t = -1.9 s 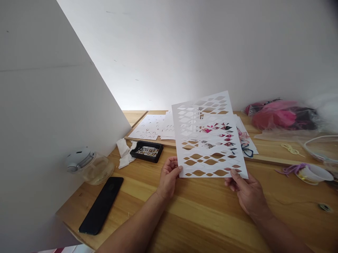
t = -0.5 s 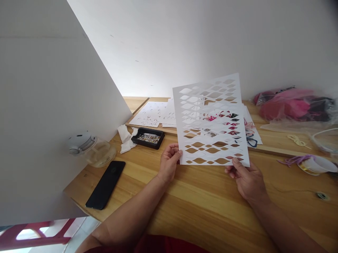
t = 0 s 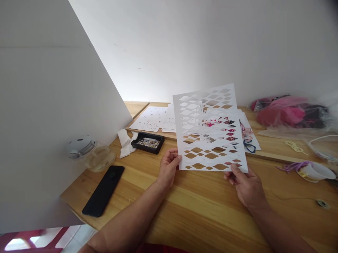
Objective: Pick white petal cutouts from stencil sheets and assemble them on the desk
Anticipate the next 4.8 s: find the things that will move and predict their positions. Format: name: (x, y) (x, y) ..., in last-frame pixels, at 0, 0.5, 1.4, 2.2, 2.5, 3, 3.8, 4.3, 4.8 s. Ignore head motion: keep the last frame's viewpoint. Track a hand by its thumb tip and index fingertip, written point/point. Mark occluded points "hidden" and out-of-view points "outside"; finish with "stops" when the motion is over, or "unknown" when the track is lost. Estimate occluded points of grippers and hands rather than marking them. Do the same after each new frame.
white stencil sheet covered in petal cutouts: (208, 129) (208, 131) (201, 132) (186, 126) (182, 132) (185, 137) (202, 136) (192, 142) (192, 142)
left hand: (182, 155)/(178, 152) (181, 155)/(179, 152) (180, 154)/(176, 150) (171, 149)/(166, 146) (171, 149)/(166, 146) (170, 148)/(164, 144) (172, 151)/(170, 145) (171, 149)/(167, 139) (168, 146)/(165, 139)
right hand: (231, 164)/(227, 164) (231, 164)/(227, 164) (230, 164)/(227, 167) (242, 162)/(226, 163) (227, 165)/(223, 163) (234, 163)/(223, 160) (229, 165)/(225, 165) (224, 167)/(218, 163) (226, 167)/(220, 163)

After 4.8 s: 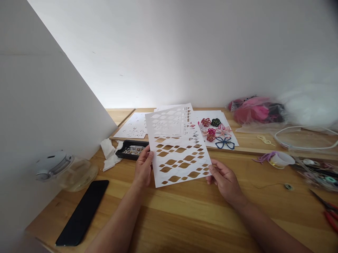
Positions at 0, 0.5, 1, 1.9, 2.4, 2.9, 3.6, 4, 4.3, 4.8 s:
white stencil sheet covered in petal cutouts: (177, 145) (177, 146) (178, 145) (170, 143) (166, 143) (170, 143) (162, 139) (173, 143) (177, 144) (178, 142)
left hand: (153, 152)/(151, 145) (155, 154)/(152, 146) (155, 153)/(153, 146) (150, 151)/(146, 146) (148, 152)/(144, 148) (149, 152)/(145, 147) (144, 151)/(139, 147) (151, 152)/(148, 146) stops

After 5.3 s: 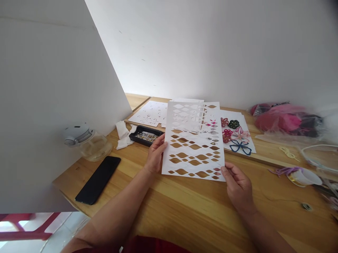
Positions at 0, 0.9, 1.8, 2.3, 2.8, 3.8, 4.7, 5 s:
white stencil sheet covered in petal cutouts: (193, 139) (193, 137) (202, 141) (203, 141) (198, 141) (175, 130) (193, 140) (197, 144)
left hand: (168, 142)/(166, 134) (170, 144)/(166, 134) (173, 146)/(171, 137) (173, 146)/(171, 136) (173, 146)/(171, 137) (160, 141)/(154, 135) (171, 145)/(168, 137) (173, 146)/(171, 137)

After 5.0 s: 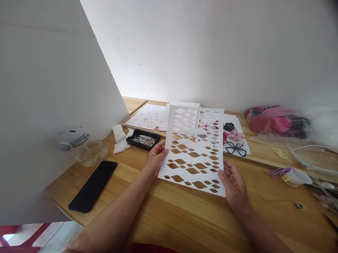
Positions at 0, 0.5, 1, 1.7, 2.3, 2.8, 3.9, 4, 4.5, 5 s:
white stencil sheet covered in petal cutouts: (193, 147) (195, 143) (213, 138) (189, 156) (187, 159) (187, 162) (186, 185) (185, 186) (185, 188) (180, 187)
white stencil sheet with two rows of cutouts: (163, 117) (163, 117) (163, 117) (179, 113) (176, 105) (162, 94) (198, 146) (199, 146) (199, 146) (204, 151)
left hand: (170, 149)/(168, 141) (169, 148)/(167, 139) (158, 129)/(159, 127) (165, 122)/(160, 120) (161, 114)/(158, 113) (148, 114)/(143, 115) (169, 159)/(164, 157) (169, 159)/(164, 158) (169, 159)/(164, 158) (172, 161)/(167, 160)
right hand: (220, 169)/(218, 159) (216, 169)/(213, 168) (225, 166)/(224, 164) (212, 171)/(208, 169) (212, 173)/(207, 166) (212, 172)/(209, 165) (213, 172)/(216, 180) (214, 172)/(216, 180) (215, 173)/(217, 180) (237, 168)/(225, 174)

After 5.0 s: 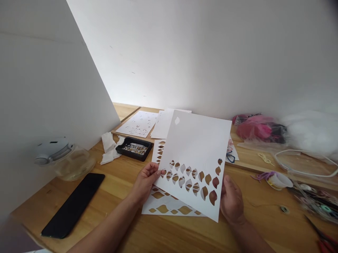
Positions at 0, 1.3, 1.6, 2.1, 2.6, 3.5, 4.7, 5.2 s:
white stencil sheet covered in petal cutouts: (172, 198) (175, 174) stops
white stencil sheet with two rows of cutouts: (195, 160) (163, 131) (150, 127) (132, 114) (137, 120) stops
blank white paper sheet: (165, 123) (165, 123) (165, 123) (165, 123) (165, 123) (165, 123) (168, 121) (176, 117)
left hand: (163, 171)/(159, 170) (142, 156)/(137, 154) (128, 145)/(122, 143) (113, 121)/(111, 121) (117, 118)/(115, 119) (156, 131)/(152, 129) (152, 121)/(150, 121) (157, 128)/(154, 127)
right hand: (226, 175)/(216, 182) (214, 177)/(207, 175) (211, 177)/(205, 176) (208, 178)/(206, 178) (206, 179)/(203, 180) (205, 179)/(202, 180) (205, 179)/(201, 180) (210, 175)/(205, 176)

